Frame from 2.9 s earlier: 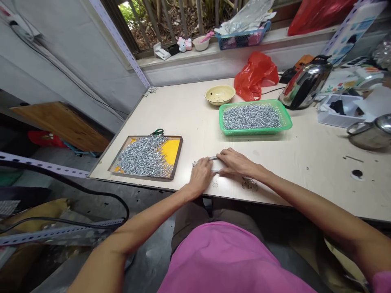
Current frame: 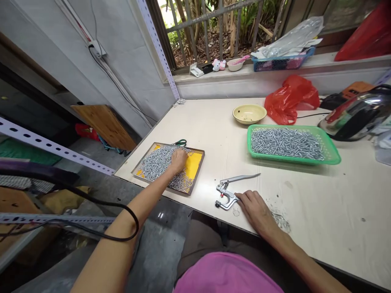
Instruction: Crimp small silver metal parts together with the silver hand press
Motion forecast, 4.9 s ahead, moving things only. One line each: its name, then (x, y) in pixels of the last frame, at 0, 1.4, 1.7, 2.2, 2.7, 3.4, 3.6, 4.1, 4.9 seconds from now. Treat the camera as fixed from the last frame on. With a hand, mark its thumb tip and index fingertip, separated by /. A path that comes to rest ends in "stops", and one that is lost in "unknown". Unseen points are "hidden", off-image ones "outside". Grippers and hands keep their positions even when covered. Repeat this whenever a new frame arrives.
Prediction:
silver hand press: (229, 193) (235, 197) (232, 197) (242, 200) (247, 199) (231, 195) stops
left hand: (186, 156)/(186, 158) (231, 204)/(220, 205) (227, 203)/(220, 206) (240, 207)/(243, 190) (244, 203)/(241, 197) (259, 222)/(261, 212) (259, 223)/(260, 210) (219, 208)/(221, 210) (197, 154)/(198, 157)
right hand: (240, 201)/(236, 196) (244, 205)/(240, 190) (245, 206)/(244, 182) (247, 206)/(243, 187) (251, 205)/(253, 201) (257, 178)/(257, 178) (241, 187)/(238, 187) (216, 201)/(216, 202) (239, 207)/(239, 201)

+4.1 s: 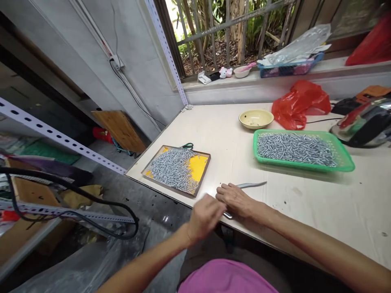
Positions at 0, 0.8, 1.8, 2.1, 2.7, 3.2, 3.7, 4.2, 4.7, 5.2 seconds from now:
silver hand press: (233, 201) (232, 199) (235, 200) (235, 202) (234, 200) (240, 200) (247, 200) (247, 195) (233, 194) (231, 197)
left hand: (222, 209)/(225, 211) (203, 156)/(203, 159) (229, 208)/(222, 209) (232, 214)/(223, 213) (232, 214)/(223, 213) (241, 210)/(240, 197) (250, 208)/(248, 195) (249, 198)/(244, 193) (263, 227)/(263, 210) (254, 231)/(252, 225)
right hand: (220, 203)/(220, 204) (244, 210)/(243, 204) (259, 214)/(253, 213) (259, 215)/(253, 213) (248, 214)/(247, 184) (250, 210)/(247, 191) (256, 208)/(255, 199) (251, 196)/(254, 196) (252, 180)/(252, 180) (215, 197)/(217, 199)

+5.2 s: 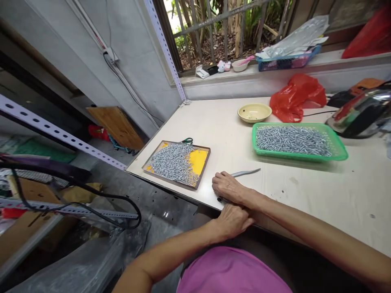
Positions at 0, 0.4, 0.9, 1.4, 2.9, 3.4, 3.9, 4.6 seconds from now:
silver hand press: (231, 189) (232, 189) (230, 184) (232, 186) (231, 188) (243, 189) (244, 192) (232, 192)
small silver metal part: hidden hidden hidden (220, 180) (225, 196) hidden hidden (223, 200)
left hand: (254, 219)/(251, 213) (195, 152)/(196, 158) (196, 149)/(196, 153) (220, 177)/(218, 180) (227, 196)/(218, 202) (241, 197)/(246, 182) (244, 196)/(241, 190) (266, 224)/(263, 207)
right hand: (215, 189)/(217, 191) (271, 136)/(270, 133) (245, 196)/(243, 195) (247, 195)/(246, 197) (243, 195)/(242, 179) (249, 200)/(246, 180) (249, 196)/(250, 196) (251, 173)/(251, 174)

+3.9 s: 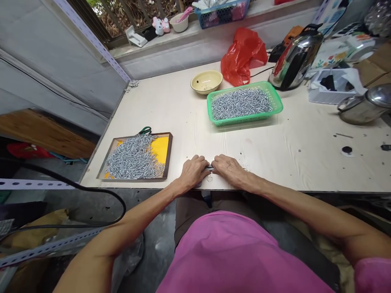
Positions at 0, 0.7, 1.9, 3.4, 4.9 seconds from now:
silver hand press: (210, 168) (198, 173) (194, 179) (198, 171) (206, 168)
left hand: (210, 173)/(207, 168) (229, 191)/(226, 176) (148, 153)/(150, 155) (192, 178)/(190, 184) (207, 177)/(207, 160)
right hand: (214, 171)/(215, 170) (211, 149)/(213, 150) (220, 132)/(219, 128) (212, 172)/(213, 172) (212, 176)/(209, 160)

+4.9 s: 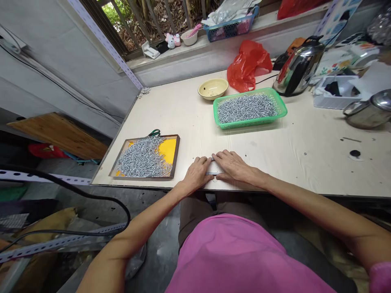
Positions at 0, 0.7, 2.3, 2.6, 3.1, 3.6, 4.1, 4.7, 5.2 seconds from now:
silver hand press: (212, 168) (212, 164) hidden (201, 171) (201, 171) (203, 168) (205, 168) stops
small silver metal part: hidden hidden (173, 151) (237, 99) hidden hidden hidden hidden hidden
left hand: (212, 176)/(212, 160) (214, 166)/(211, 164) unknown
right hand: (217, 176)/(214, 160) (218, 164)/(219, 164) (177, 153)/(174, 156) (237, 102)/(235, 104) (213, 157)/(211, 156) (212, 173)/(210, 172) (216, 171)/(217, 171) (216, 171)/(216, 170) (215, 163)/(214, 150)

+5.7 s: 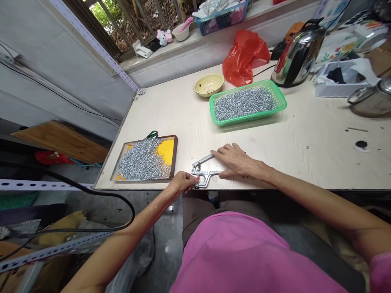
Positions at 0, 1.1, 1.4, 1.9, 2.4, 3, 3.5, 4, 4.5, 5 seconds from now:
silver hand press: (205, 171) (210, 163) (209, 159) (202, 166) (201, 169) (200, 169) (201, 171) (199, 169) (201, 167) (202, 168)
small silver metal part: (198, 179) hidden hidden (193, 176) (194, 158) (195, 124) hidden hidden hidden hidden
small silver metal part: hidden hidden hidden hidden hidden hidden hidden (164, 157) (194, 172) (194, 175)
left hand: (202, 180)/(195, 185) (214, 164)/(210, 158) (212, 159)/(209, 158) (223, 176)/(222, 165) (226, 181)/(224, 172) (216, 176)/(217, 165) (156, 159)/(160, 162) (165, 160)/(167, 161) (195, 169)/(193, 174) (195, 175)/(193, 179)
right hand: (220, 175)/(212, 154) (217, 162)/(217, 158) (212, 157)/(216, 157) (216, 150)/(217, 150) (194, 175)/(196, 174) (198, 126)/(197, 126) (223, 145)/(218, 139) (213, 168)/(212, 170) (213, 171)/(214, 172) (214, 172)/(213, 168)

